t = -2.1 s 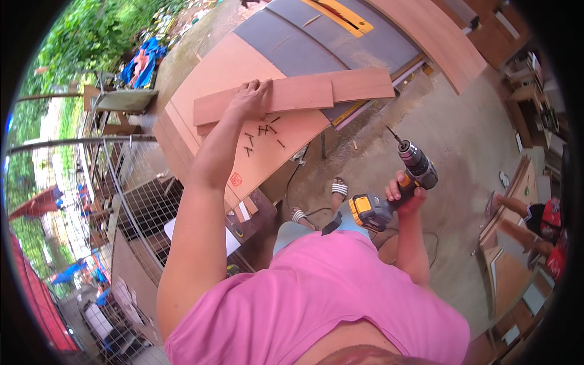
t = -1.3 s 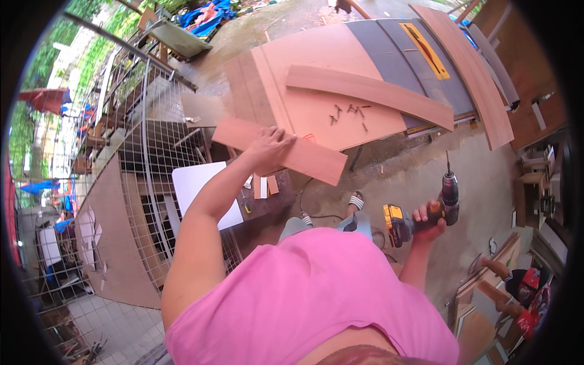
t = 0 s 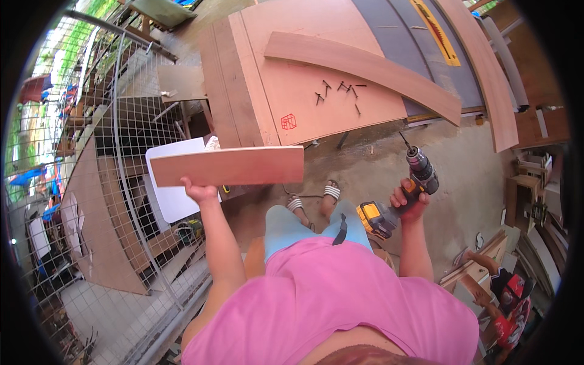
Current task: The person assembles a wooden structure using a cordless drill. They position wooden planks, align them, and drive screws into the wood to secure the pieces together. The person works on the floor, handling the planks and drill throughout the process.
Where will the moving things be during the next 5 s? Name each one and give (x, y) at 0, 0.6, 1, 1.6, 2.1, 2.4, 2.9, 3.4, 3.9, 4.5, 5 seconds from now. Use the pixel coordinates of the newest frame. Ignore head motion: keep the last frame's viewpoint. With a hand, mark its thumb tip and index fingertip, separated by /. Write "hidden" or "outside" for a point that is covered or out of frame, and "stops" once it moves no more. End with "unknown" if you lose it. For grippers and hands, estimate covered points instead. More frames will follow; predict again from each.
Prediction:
black and yellow cordless drill: (407, 192) (390, 194) (377, 199) (350, 181) (335, 156) (332, 152) (341, 156) (344, 160) stops
short wooden plank: (228, 167) (250, 175) (205, 154) (206, 155) (222, 160) (237, 170) (242, 137) (215, 169) (208, 162) (248, 41) (301, 31)
left hand: (181, 177)/(188, 163) (208, 192)/(215, 175) (199, 167)/(213, 144) (220, 167)/(232, 140) (233, 180)/(232, 145) (239, 179)/(238, 142) (228, 166)/(229, 130) (213, 172)/(221, 136) (196, 177)/(193, 163) (222, 47)/(225, 28) (294, 20)/(291, 7)
right hand: (425, 199)/(412, 177) (407, 200)/(392, 171) (390, 204)/(378, 174) (364, 181)/(348, 163) (349, 156)/(333, 147) (344, 153)/(329, 139) (350, 161)/(341, 138) (354, 164)/(342, 155) (356, 163)/(347, 152) stops

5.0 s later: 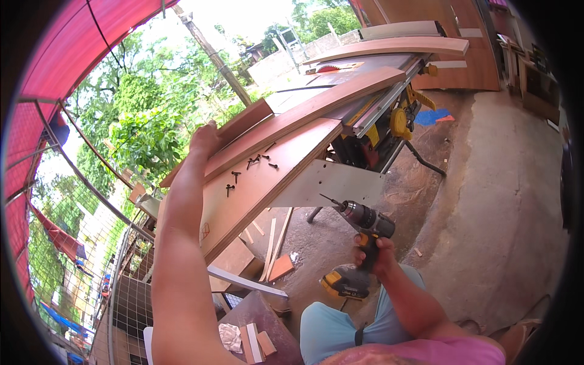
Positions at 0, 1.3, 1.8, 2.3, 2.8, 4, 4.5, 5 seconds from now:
black and yellow cordless drill: (367, 246) (374, 242) (355, 266) (357, 261) (391, 230) (299, 75) (306, 112) hidden
long wooden plank with one white face: (310, 111) hidden (112, 268) (133, 327) (111, 285) (243, 293) (236, 275) (222, 278)
left hand: (219, 137)/(213, 129) (200, 136)/(194, 111) (66, 278)/(63, 264) outside/(129, 361) outside (202, 350)/(178, 334) (187, 339)/(164, 313) outside/(160, 344)
right hand: (381, 242)/(362, 233) (389, 237)/(368, 228) (387, 231)/(366, 229) (391, 220)/(372, 213) (411, 227)/(391, 210) (279, 65)/(279, 64) (272, 58)/(275, 59) unknown

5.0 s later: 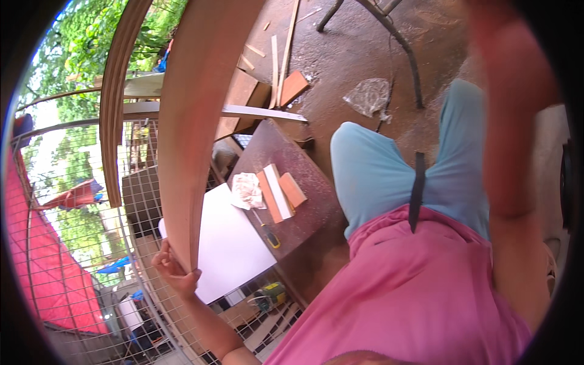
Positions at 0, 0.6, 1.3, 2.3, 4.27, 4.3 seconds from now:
long wooden plank with one white face: (196, 119) (155, 128) (124, 131) (129, 88) (130, 229) (129, 233)
left hand: (198, 272)/(166, 254) (155, 228)/(129, 201) (133, 180)/(100, 177) (130, 177)/(109, 174) (141, 172)/(119, 155) (139, 171)/(117, 155)

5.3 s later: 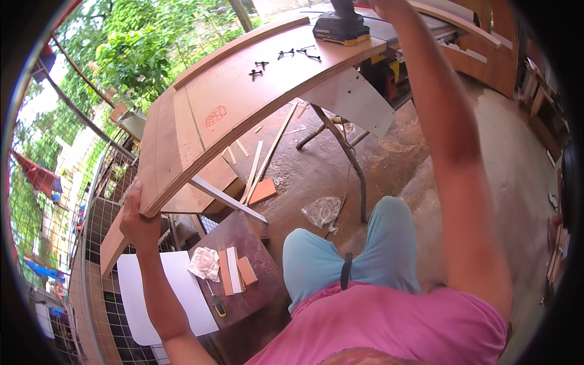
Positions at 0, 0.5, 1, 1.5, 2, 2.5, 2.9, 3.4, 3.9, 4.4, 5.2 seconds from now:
black and yellow cordless drill: (343, 16) (347, 16) (428, 142) (344, 170) (311, 181) (306, 182) (320, 181) (333, 174) (338, 174) (333, 174) (331, 177)
long wooden plank with one white face: (115, 241) (114, 244) (114, 246) (121, 259) (167, 117) (172, 134) (191, 191) (300, 263) (312, 264) (249, 275) (277, 278)
left hand: (152, 200)/(140, 180) (152, 200)/(141, 180) (151, 201)/(138, 181) (145, 200)/(131, 185) (136, 202)/(119, 191) (138, 216)/(109, 205) (143, 241)/(138, 241) (254, 287)/(257, 297) (280, 308)/(260, 300) (284, 317)/(283, 310) (276, 324)/(279, 323)
right hand: outside outside (451, 158)/(427, 108) (371, 172)/(343, 155) (334, 178)/(308, 168) (327, 178)/(302, 168) (338, 177)/(315, 167) (346, 172)/(325, 164) (349, 174)/(329, 167) (343, 172)/(323, 165) (344, 172)/(323, 164)

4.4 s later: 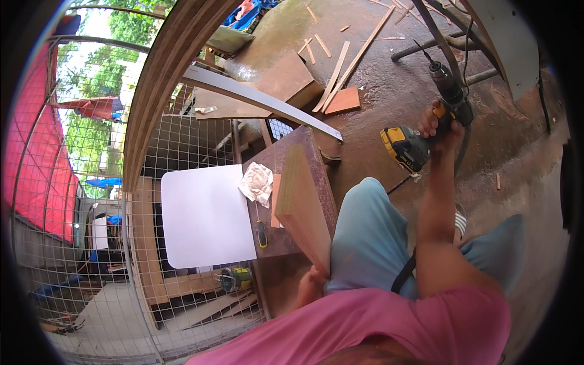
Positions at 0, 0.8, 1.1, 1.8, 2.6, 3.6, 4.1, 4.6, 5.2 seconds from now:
black and yellow cordless drill: (441, 117) (438, 120) (436, 119) (440, 115) (434, 116) (412, 114) (398, 103) (406, 106) (382, 106)
long wooden plank with one white face: (303, 210) (335, 215) (338, 214) (337, 201) (167, 83) (186, 28) (186, 25) (191, 28) (183, 36)
left hand: (324, 272)/(326, 261) (316, 268)/(319, 269) (309, 265)/(317, 260) (286, 256)/(297, 246) (133, 165)/(143, 144) (115, 188)/(148, 125) (116, 134)/(131, 98) (119, 126)/(148, 90) (102, 174)/(145, 99)
right hand: (458, 124)/(433, 101) (459, 125)/(433, 101) (458, 123)/(431, 100) (460, 124)/(433, 98) (459, 123)/(428, 93) (435, 119)/(397, 86) (424, 104)/(381, 72) (432, 111)/(387, 73) (413, 105)/(360, 74)

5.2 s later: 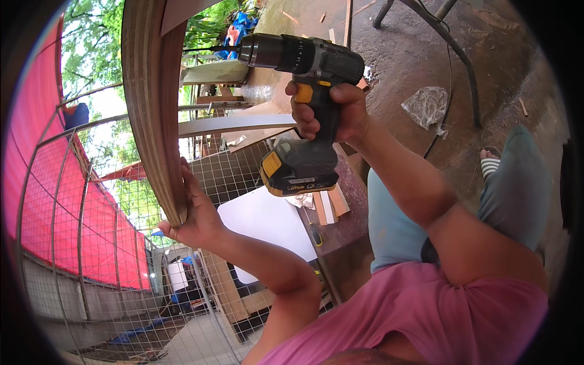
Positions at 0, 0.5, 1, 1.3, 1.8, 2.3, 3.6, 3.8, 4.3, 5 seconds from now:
black and yellow cordless drill: (316, 105) (309, 106) (335, 91) (375, 115) hidden hidden hidden hidden hidden hidden
long wooden plank with one white face: (171, 119) (186, 151) (185, 133) (171, 232) (176, 232) (178, 234) (184, 224) (189, 215) (198, 207) (293, 200)
left hand: (157, 223)/(168, 168) (164, 222)/(162, 176) (167, 222)/(170, 177) (171, 218)/(170, 180) (174, 212)/(175, 175) (175, 208)/(172, 173) (196, 199)/(183, 167) (199, 174)/(193, 148) (202, 157)/(192, 127) (291, 211)/(297, 197)
right hand: (341, 88)/(288, 89) (337, 84)/(276, 94) (368, 86)/(319, 85) (425, 120)/(362, 102) unknown

